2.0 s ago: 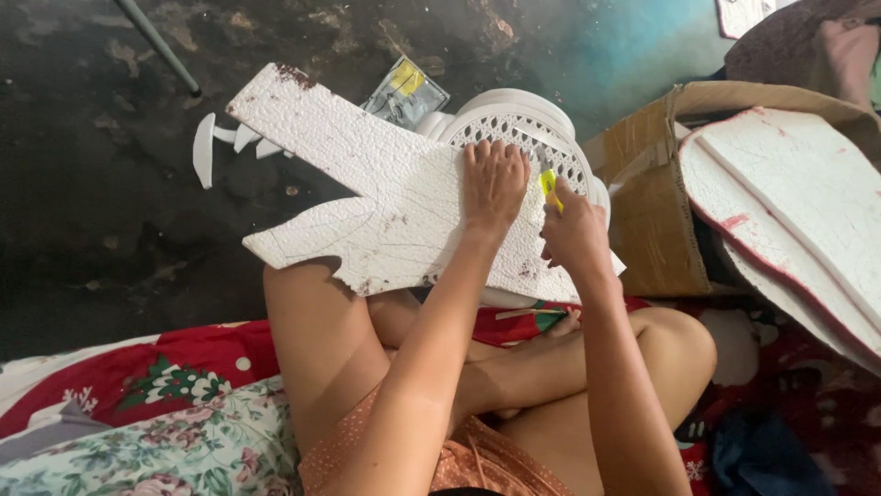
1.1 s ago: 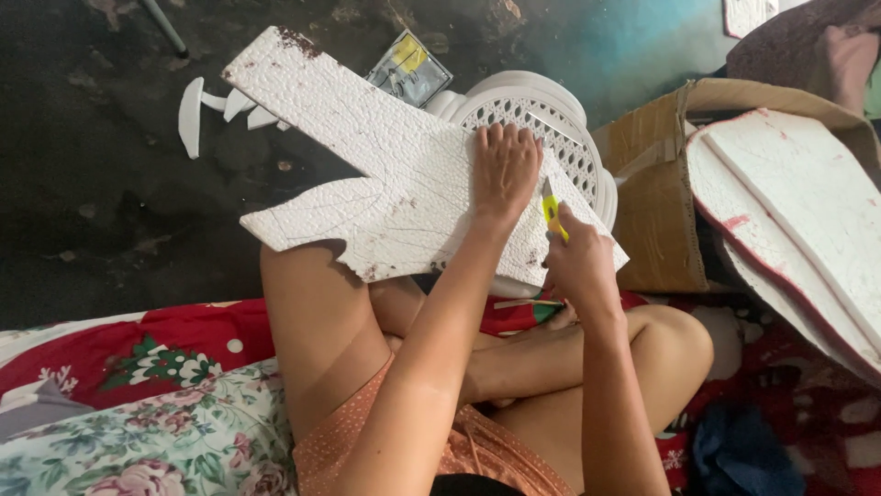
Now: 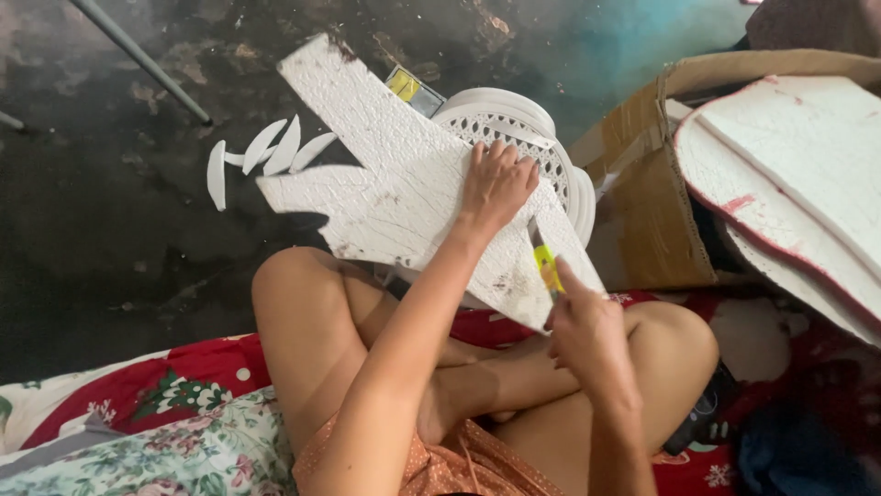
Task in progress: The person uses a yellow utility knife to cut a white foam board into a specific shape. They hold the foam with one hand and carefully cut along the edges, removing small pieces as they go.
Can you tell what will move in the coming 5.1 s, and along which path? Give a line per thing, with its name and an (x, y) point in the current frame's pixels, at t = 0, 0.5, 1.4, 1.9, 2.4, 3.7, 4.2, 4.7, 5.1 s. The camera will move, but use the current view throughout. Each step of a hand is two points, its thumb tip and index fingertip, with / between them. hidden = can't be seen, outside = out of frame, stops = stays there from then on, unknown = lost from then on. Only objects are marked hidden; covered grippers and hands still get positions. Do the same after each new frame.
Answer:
large white foam board: (427, 197) (423, 191) (422, 169) (433, 160) (432, 159) (431, 172) (435, 170) (438, 168) (431, 158)
yellow utility knife: (548, 267) (552, 262) (615, 247) (568, 243) (538, 245) (526, 252) (535, 268) (545, 284) (538, 274)
left hand: (539, 167)/(524, 176) (539, 173)/(525, 176) (480, 191)/(479, 158) (489, 180)/(484, 145) (490, 180)/(484, 144) (499, 188)/(486, 148) (500, 186)/(489, 148) (499, 182)/(491, 145) (485, 172)/(481, 132)
right hand: (560, 300)/(557, 265) (578, 295)/(557, 255) (634, 245)/(587, 273) (566, 261)/(564, 262) (546, 280)/(546, 243) (548, 297)/(536, 247) (561, 319)/(548, 264) (574, 341)/(554, 283) (552, 314)/(547, 271)

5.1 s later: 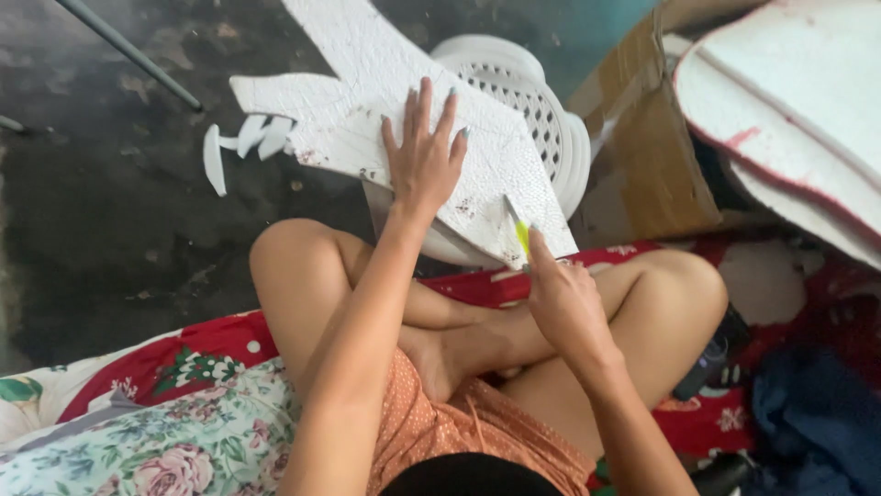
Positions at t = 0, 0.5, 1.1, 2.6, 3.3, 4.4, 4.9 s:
large white foam board: (406, 124) (371, 71) (381, 99) (379, 114) (379, 97) (388, 76) (348, 74)
yellow utility knife: (523, 234) (459, 186) (464, 231) (511, 206) (510, 211) (537, 212) (594, 202)
small white foam offcut: hidden hidden hidden hidden (480, 198) (497, 205) (541, 187)
left hand: (463, 133)/(455, 92) (418, 138)/(419, 107) (412, 138)/(411, 110) (419, 186)/(370, 186) (406, 185)/(371, 179) (439, 197)/(399, 179) (380, 210)/(359, 196)
right hand: (539, 274)/(533, 231) (471, 227)/(466, 184) (490, 279)/(475, 231) (486, 236)/(494, 228) (489, 247)/(495, 233) (520, 257)/(526, 242) (590, 248)/(592, 240)

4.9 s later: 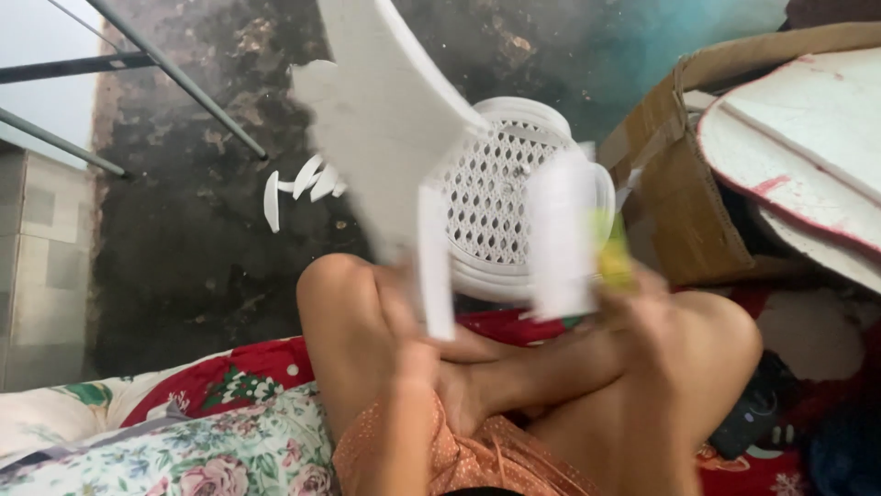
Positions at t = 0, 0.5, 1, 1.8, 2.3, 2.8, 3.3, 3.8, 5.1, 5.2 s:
large white foam board: (388, 138) (407, 130) (434, 172) (431, 171) (422, 166) (421, 167) (418, 171) (418, 176) (436, 168) (438, 169)
yellow utility knife: (606, 248) (574, 194) (567, 199) (494, 189) (473, 175) (456, 190) (469, 213) (488, 239) (570, 186) (601, 191)
small white foam offcut: (562, 234) (536, 199) (545, 189) (545, 189) (545, 189) (545, 189) (545, 189) (545, 189) (545, 164) (558, 166)
left hand: (408, 248)/(391, 237) (444, 244)/(403, 217) (446, 260)/(423, 255) (450, 190)/(445, 164) (450, 193)/(442, 166) (447, 196)/(440, 173) (445, 199)/(434, 170) (445, 200)/(434, 172) (450, 194)/(416, 164) (446, 195)/(415, 164)
right hand: (603, 291)/(606, 284) (555, 231)/(564, 219) (562, 230)/(563, 208) (501, 223)/(501, 188) (479, 202)/(476, 172) (460, 215)/(463, 189) (492, 238)/(482, 207) (518, 268)/(498, 235) (557, 227)/(576, 199) (581, 227)/(598, 207)

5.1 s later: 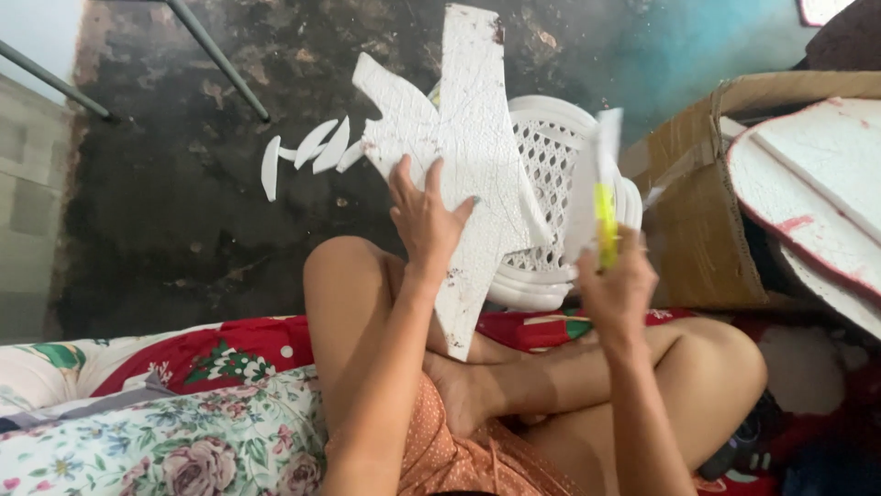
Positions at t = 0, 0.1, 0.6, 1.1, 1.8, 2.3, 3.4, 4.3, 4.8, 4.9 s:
large white foam board: (461, 172) (463, 173) (456, 164) (449, 162) (449, 162) (449, 163) (489, 187) (492, 187) (499, 181) (502, 180)
yellow utility knife: (606, 214) (639, 224) (621, 226) (523, 200) (531, 191) (541, 199) (585, 187) (604, 191) stops
small white foam offcut: (592, 190) (608, 196) (577, 215) stops
left hand: (472, 203)/(440, 165) (468, 202)/(438, 164) (444, 194)/(450, 154) (459, 194)/(461, 173) (459, 195)/(460, 175) (457, 194)/(460, 175) (465, 249)/(436, 217) (473, 254)/(456, 228) (483, 248)/(460, 225) (476, 242)/(452, 217)
right hand: (585, 255)/(610, 228) (611, 259)/(632, 240) (620, 257)/(633, 231) (541, 225)/(529, 201) (559, 209)/(541, 188) (569, 219)/(552, 197) (549, 225)/(556, 214) (567, 233)/(574, 215) (569, 232)/(575, 219) (570, 224)/(574, 214)

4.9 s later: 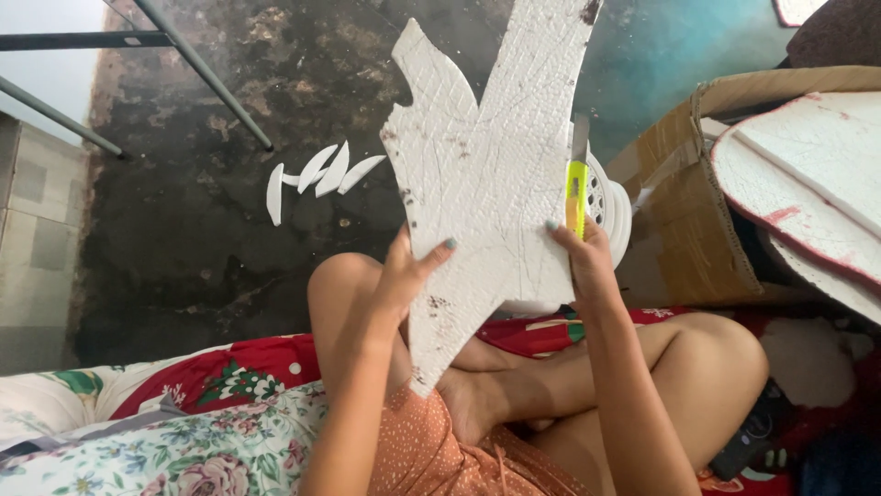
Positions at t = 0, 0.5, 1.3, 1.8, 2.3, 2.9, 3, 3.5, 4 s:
large white foam board: (482, 186) (453, 186) (448, 183) (444, 175) (438, 171) (434, 175) (434, 173) stops
yellow utility knife: (575, 190) (567, 238) (513, 243) (498, 236) (493, 235) (487, 229) (486, 227) (492, 236) (484, 222)
left hand: (460, 244)/(439, 224) (421, 215)/(406, 190) (457, 275)/(460, 208) (440, 237)/(451, 196) (439, 229)/(448, 193) (438, 229)/(448, 194) (438, 228)/(448, 193) (436, 224)/(446, 191) (432, 219)/(447, 186)
right hand: (548, 223)/(552, 214) (569, 258)/(556, 249) (511, 266)/(517, 242) (499, 264)/(501, 230) (493, 263)/(493, 228) (495, 256)/(491, 227) (493, 255)/(491, 227) (498, 264)/(495, 236) (491, 252)/(487, 220)

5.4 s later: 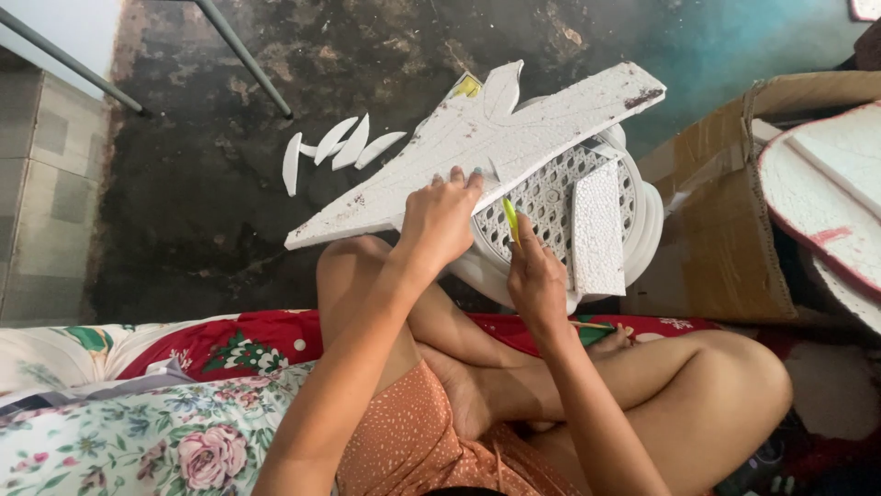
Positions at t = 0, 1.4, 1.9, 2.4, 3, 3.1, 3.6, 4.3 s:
large white foam board: (465, 154) (468, 173) (487, 178) (496, 163) (486, 177) (487, 182) (501, 180) (563, 155)
yellow utility knife: (511, 218) (591, 263) (575, 254) (604, 166) (606, 169) (600, 169) (611, 147) (672, 125)
left hand: (458, 211)/(479, 178) (503, 231)/(492, 190) (429, 195)/(402, 184) (453, 220)/(435, 212) (475, 241)/(461, 242) (481, 236)/(471, 234) (493, 224)/(480, 228) (557, 193)/(535, 189)
right hand: (512, 247)/(513, 215) (577, 301)/(593, 275) (560, 281)/(560, 264) (554, 190)/(565, 186) (561, 201)/(567, 197) (564, 199)/(566, 199) (574, 181)/(572, 182) (639, 154)/(635, 158)

